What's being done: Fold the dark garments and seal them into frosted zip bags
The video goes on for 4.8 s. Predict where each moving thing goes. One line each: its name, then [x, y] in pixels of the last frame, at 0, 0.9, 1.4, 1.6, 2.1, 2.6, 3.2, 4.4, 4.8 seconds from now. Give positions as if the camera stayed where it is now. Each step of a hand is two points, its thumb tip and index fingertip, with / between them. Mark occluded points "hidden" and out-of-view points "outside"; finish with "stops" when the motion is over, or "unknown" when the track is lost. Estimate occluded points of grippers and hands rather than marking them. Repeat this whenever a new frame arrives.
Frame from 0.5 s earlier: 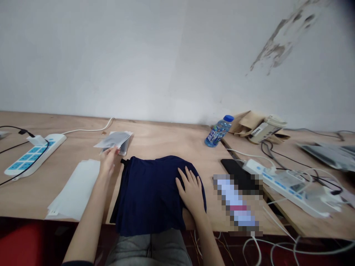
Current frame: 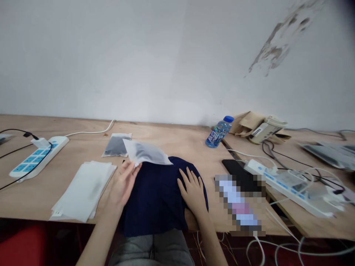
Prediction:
frosted zip bag: [146, 154] [153, 184] [153, 184] [153, 185] [153, 184] [153, 184] [154, 185] [157, 189] [156, 186]
navy fabric garment: [149, 154] [152, 184] [153, 185] [153, 185] [153, 185] [153, 185] [154, 186] [158, 191] [160, 184]
left hand: [134, 162]/[135, 163] [141, 206]/[138, 216] [139, 206]/[136, 217] [139, 207]/[136, 217] [139, 206]/[136, 216] [139, 205]/[136, 217] [138, 208]/[135, 218] [150, 169]/[144, 179] [143, 173]/[141, 181]
right hand: [180, 180]/[180, 169] [143, 207]/[141, 219] [150, 203]/[150, 214] [157, 197]/[157, 205] [166, 189]/[166, 195] [171, 185]/[171, 192] [182, 179]/[182, 185] [169, 186]/[170, 196] [168, 187]/[169, 191]

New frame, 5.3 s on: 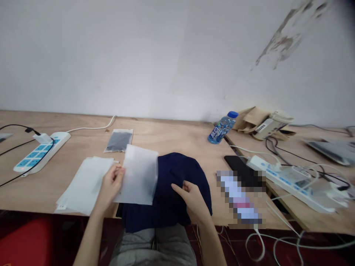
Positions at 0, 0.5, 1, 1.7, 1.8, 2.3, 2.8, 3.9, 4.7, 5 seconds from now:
frosted zip bag: [138, 175] [80, 193] [75, 194] stops
navy fabric garment: [169, 183] [167, 184] [167, 182] [165, 177] [163, 175] [167, 164] [161, 183] [163, 186] [166, 181] [170, 191]
left hand: [124, 168]/[123, 171] [72, 176]/[65, 182] [135, 183]/[136, 180] [150, 177]/[150, 169] [147, 178]/[147, 168] [153, 186]/[155, 175] [133, 173]/[134, 166] [123, 192]/[128, 180] [122, 178]/[123, 174] [104, 157]/[104, 151]
right hand: [173, 183]/[186, 192] [174, 183]/[183, 191] [182, 175]/[182, 170] [173, 188]/[169, 181] [173, 182]/[169, 176] [186, 149]/[181, 147] [183, 191]/[182, 187] [208, 199]/[207, 184] [216, 190]/[215, 188] [267, 181]/[263, 179]

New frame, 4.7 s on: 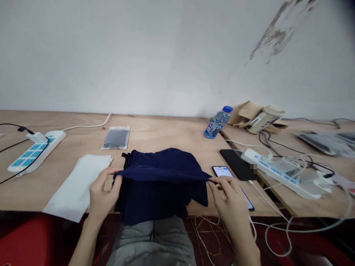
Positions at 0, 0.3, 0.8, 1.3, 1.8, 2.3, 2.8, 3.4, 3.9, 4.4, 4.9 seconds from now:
frosted zip bag: [116, 138] [116, 138] [116, 138] [116, 138] [116, 138] [116, 138] [116, 138] [127, 133] [145, 167] [148, 179] [151, 185]
navy fabric garment: [163, 175] [166, 182] [162, 183] stops
navy fabric garment: [115, 138] [115, 138] [115, 138] [115, 138] [115, 138] [115, 138] [115, 138] [126, 133] [146, 167] [148, 180] [151, 185]
left hand: [119, 174]/[120, 169] [99, 151]/[100, 146] [134, 152]/[130, 148] [152, 188]/[151, 171] [154, 190]/[151, 170] [154, 189]/[151, 171] [124, 146]/[124, 148] [129, 138]/[130, 140] [155, 190]/[156, 190] [153, 201]/[153, 211] [151, 203]/[148, 221]
right hand: [211, 181]/[210, 180] [257, 169]/[254, 168] [191, 147]/[190, 149] [192, 204]/[189, 194] [207, 202]/[199, 198] [176, 176]/[175, 167] [172, 175]/[173, 164] [173, 175]/[173, 165] [159, 188]/[158, 199] [167, 164]/[168, 173] [176, 169]/[174, 164]

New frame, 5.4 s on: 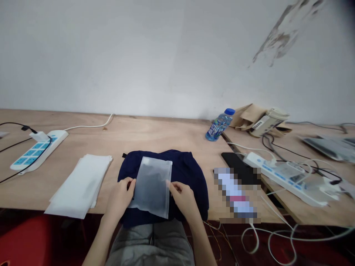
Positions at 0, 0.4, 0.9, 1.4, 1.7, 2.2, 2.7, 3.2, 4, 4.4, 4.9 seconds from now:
frosted zip bag: [152, 186] [151, 186] [99, 182] [73, 188] [66, 191] stops
navy fabric garment: [152, 188] [152, 187] [162, 186] [160, 186] [158, 185] [167, 190] [166, 189] [162, 189] [166, 198] [178, 196] [163, 186]
left hand: [135, 180]/[136, 185] [134, 176]/[134, 183] [77, 179]/[74, 181] [57, 186]/[49, 184] [121, 186]/[122, 182] [161, 198]/[161, 187] [142, 188]/[142, 188] [125, 194]/[124, 183] [117, 184]/[119, 179] [110, 149]/[108, 143] [137, 155]/[135, 146]
right hand: [167, 181]/[168, 192] [158, 182]/[161, 189] [170, 180]/[175, 188] [167, 184]/[171, 184] [163, 181]/[168, 173] [205, 185]/[212, 179] [201, 190]/[205, 182] [203, 190]/[204, 183] [213, 189]/[211, 185] [262, 164]/[263, 157] [192, 158]/[192, 154]

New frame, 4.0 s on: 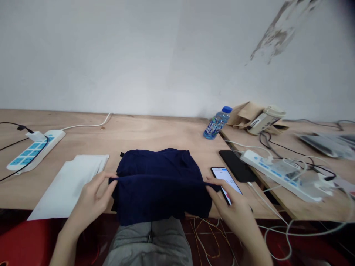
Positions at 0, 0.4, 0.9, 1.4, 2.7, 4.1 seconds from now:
navy fabric garment: [163, 195] [173, 193] [160, 184] [159, 183] [157, 167] [157, 166]
stack of navy garments: hidden hidden hidden [160, 188] [157, 171] [157, 170]
left hand: [114, 182]/[116, 177] [105, 147]/[103, 141] [135, 154]/[132, 145] [151, 184]/[148, 164] [147, 164]/[146, 150] [147, 164]/[146, 150]
right hand: [209, 187]/[207, 182] [256, 161]/[257, 153] [189, 156]/[190, 152] [172, 180]/[172, 167] [168, 164]/[169, 155] unknown

